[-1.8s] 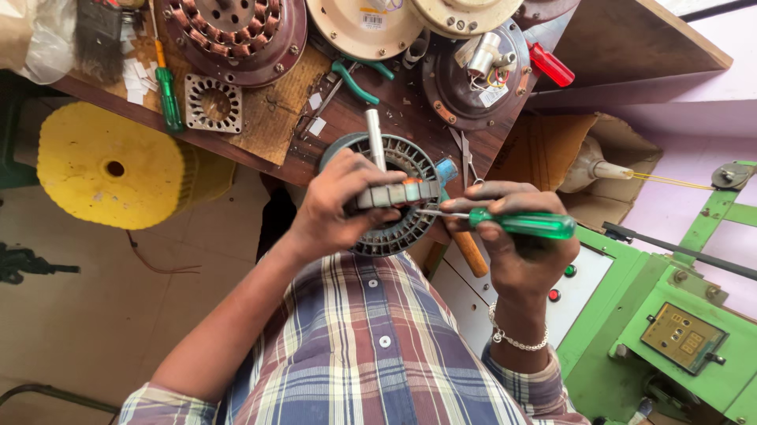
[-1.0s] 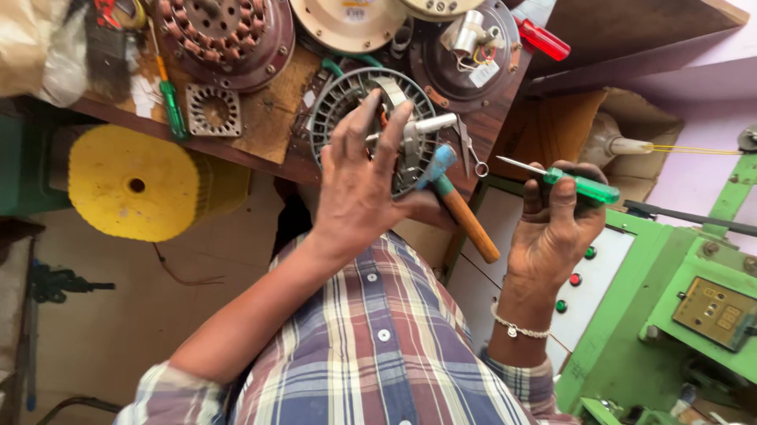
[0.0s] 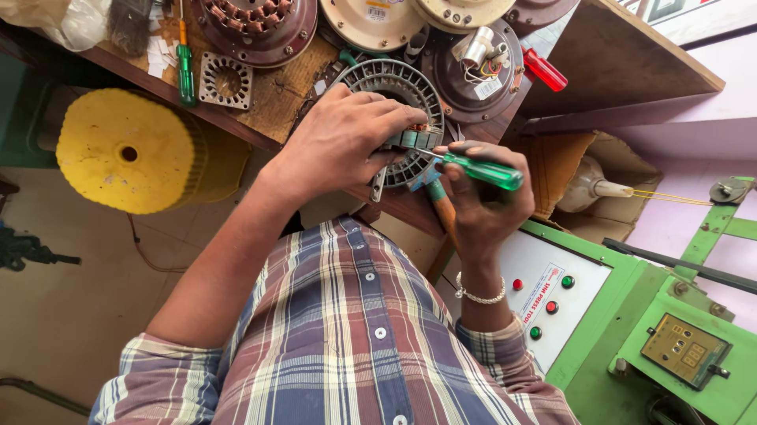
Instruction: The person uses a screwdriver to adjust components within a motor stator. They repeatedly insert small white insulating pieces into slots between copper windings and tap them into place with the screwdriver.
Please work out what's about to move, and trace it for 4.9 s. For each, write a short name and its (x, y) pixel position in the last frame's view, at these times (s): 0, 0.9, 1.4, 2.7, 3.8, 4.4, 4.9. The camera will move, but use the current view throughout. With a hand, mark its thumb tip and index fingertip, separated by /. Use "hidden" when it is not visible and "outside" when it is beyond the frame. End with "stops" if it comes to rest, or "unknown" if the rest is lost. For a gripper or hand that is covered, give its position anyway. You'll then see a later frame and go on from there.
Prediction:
motor stator with copper windings and shaft: (402, 139) (402, 145) (407, 127) (407, 132) (413, 112) stops
green-handled screwdriver: (475, 168) (448, 213) (492, 175) (470, 199) (518, 170) (501, 143) (493, 135)
left hand: (401, 161)/(426, 116) (390, 162)/(414, 134) (391, 149)/(412, 111) (390, 141)/(424, 99) (409, 132)/(435, 83) stops
right hand: (449, 163)/(475, 149) (423, 201)/(449, 197) (467, 174)/(484, 161) (448, 189)/(465, 181) (481, 161)/(508, 146) (468, 137)/(492, 117) (453, 133)/(474, 109)

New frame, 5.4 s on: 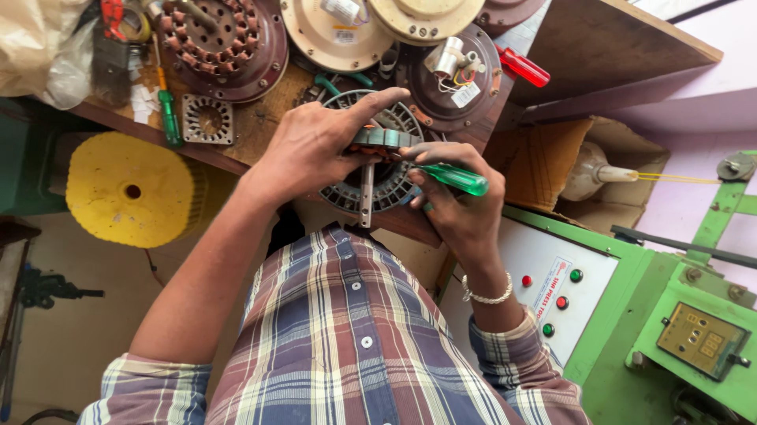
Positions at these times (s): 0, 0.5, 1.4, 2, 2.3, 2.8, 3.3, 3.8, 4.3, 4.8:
motor stator with copper windings and shaft: (378, 141) (384, 148) (378, 147) (377, 147) (375, 149) (380, 142) outside stops
green-handled screwdriver: (447, 175) (432, 201) hidden hidden hidden hidden hidden hidden hidden hidden
left hand: (381, 156)/(399, 86) (373, 161)/(409, 116) (372, 171)/(379, 131) (366, 166)/(370, 133) (370, 162)/(373, 130) (370, 161)/(376, 126) (304, 186)/(265, 149) (297, 268)/(293, 260) (166, 403)/(167, 403) outside
right hand: (411, 170)/(420, 155) (396, 182)/(407, 169) (435, 127)/(442, 114) (392, 167)/(381, 116) (387, 167)/(380, 117) (388, 163)/(388, 106) (398, 233)/(392, 233) (388, 236)/(381, 237) (231, 239)/(234, 244) (82, 384)/(104, 381)

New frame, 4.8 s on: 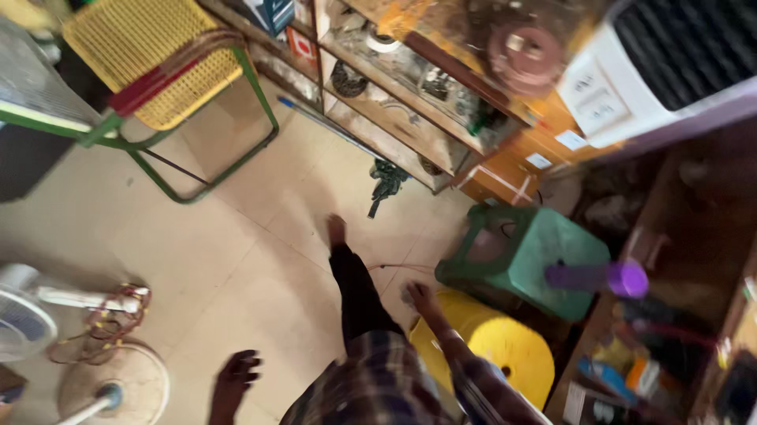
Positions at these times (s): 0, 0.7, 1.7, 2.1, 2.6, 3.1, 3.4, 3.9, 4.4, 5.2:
small plastic bag of insulating pieces: hidden hidden (414, 280) outside outside outside outside outside outside outside
left hand: (253, 350)/(260, 343) (229, 397)/(250, 392) (344, 311)/(342, 298) (517, 359)/(530, 335) outside outside outside outside outside outside
right hand: (397, 269)/(393, 280) (359, 174)/(368, 166) (434, 337)/(435, 325) outside outside outside outside outside outside outside

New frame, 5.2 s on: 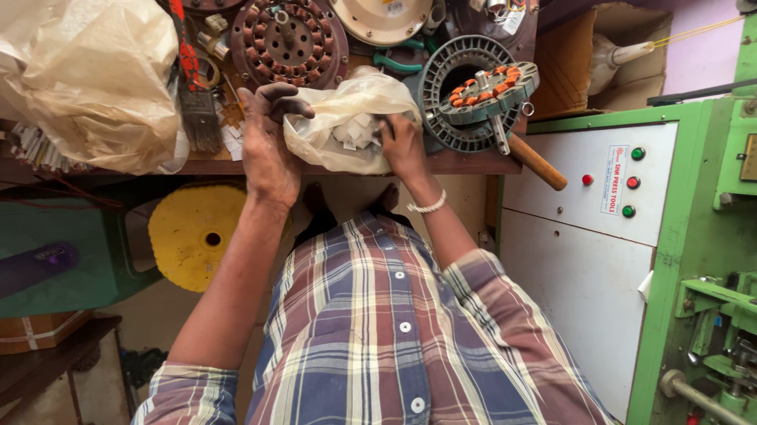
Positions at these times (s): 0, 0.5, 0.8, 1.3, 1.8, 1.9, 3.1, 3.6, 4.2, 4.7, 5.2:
small plastic bag of insulating pieces: (349, 122) (344, 123) (342, 126) (361, 145) stops
small white insulating piece: hidden hidden hidden (405, 157) (393, 173) (391, 177) (444, 193) (466, 192) (465, 174) (471, 177) (478, 179)
left hand: (236, 94)/(289, 94) (234, 105)/(290, 107) (229, 103)/(286, 109) (325, 109)/(295, 89) (326, 153)/(328, 146) (335, 173)/(338, 165) (436, 195)/(436, 193) (461, 196)/(461, 194) (465, 184)/(467, 177) (474, 194)/(478, 175) (474, 185)/(473, 175)
right hand: (385, 121)/(382, 116) (374, 123)/(389, 131) (393, 128)/(393, 128) (408, 155)/(403, 150) (398, 175)/(395, 167) (396, 176)/(392, 169) (453, 203)/(458, 192) (479, 203)/(479, 186) (460, 182)/(454, 178) (477, 178)/(481, 163) (478, 182)/(485, 176)

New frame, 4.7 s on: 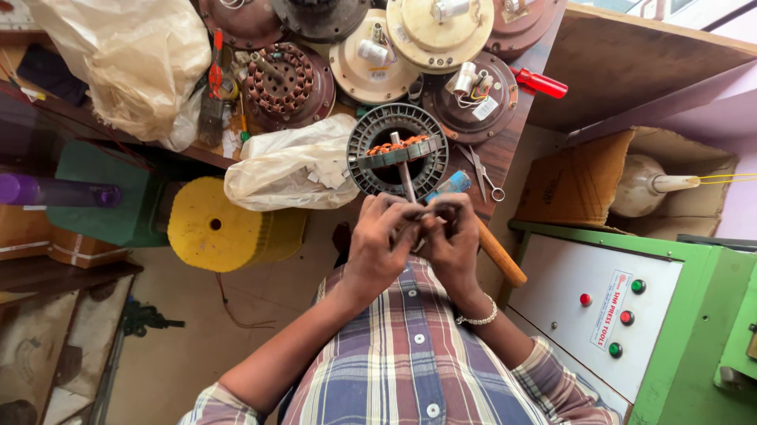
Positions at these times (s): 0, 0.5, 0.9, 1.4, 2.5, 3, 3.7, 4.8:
small white insulating piece: (414, 212) (417, 215) (414, 218) hidden hidden (440, 170) (410, 160) (416, 172)
left hand: (414, 229)/(418, 211) (410, 218)/(411, 209) (408, 223)/(409, 215) (399, 215)/(399, 206) (425, 216)/(422, 212) (405, 174)/(413, 128) (398, 164)/(402, 126) (405, 179)/(403, 161)
right hand: (424, 217)/(433, 205) (421, 219)/(424, 214) (418, 226)/(422, 219) (406, 211)/(406, 205) (431, 211)/(428, 218) (446, 168)/(451, 164) (419, 157)/(416, 149) (432, 176)/(423, 169)

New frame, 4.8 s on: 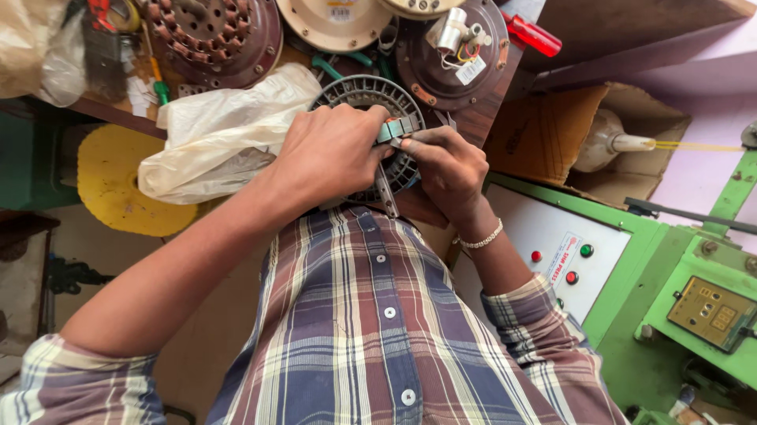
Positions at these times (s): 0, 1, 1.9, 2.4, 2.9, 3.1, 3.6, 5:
motor stator with copper windings and shaft: (390, 130) (392, 137) (370, 177) (369, 176) (369, 175) (377, 178) (406, 148) (383, 157)
left hand: (383, 151)/(380, 126) (380, 157)/(387, 122) (386, 196)/(364, 151) (388, 188)/(362, 159) (381, 194)/(361, 168) (383, 189)/(361, 163) (394, 170)/(378, 143) (316, 208)/(327, 202)
right hand: (415, 146)/(405, 140) (400, 162)/(398, 146) (384, 197)/(395, 149) (387, 185)/(403, 150) (396, 190)/(409, 157) (391, 183)/(401, 157) (418, 180)/(443, 145) (403, 116)/(398, 109)

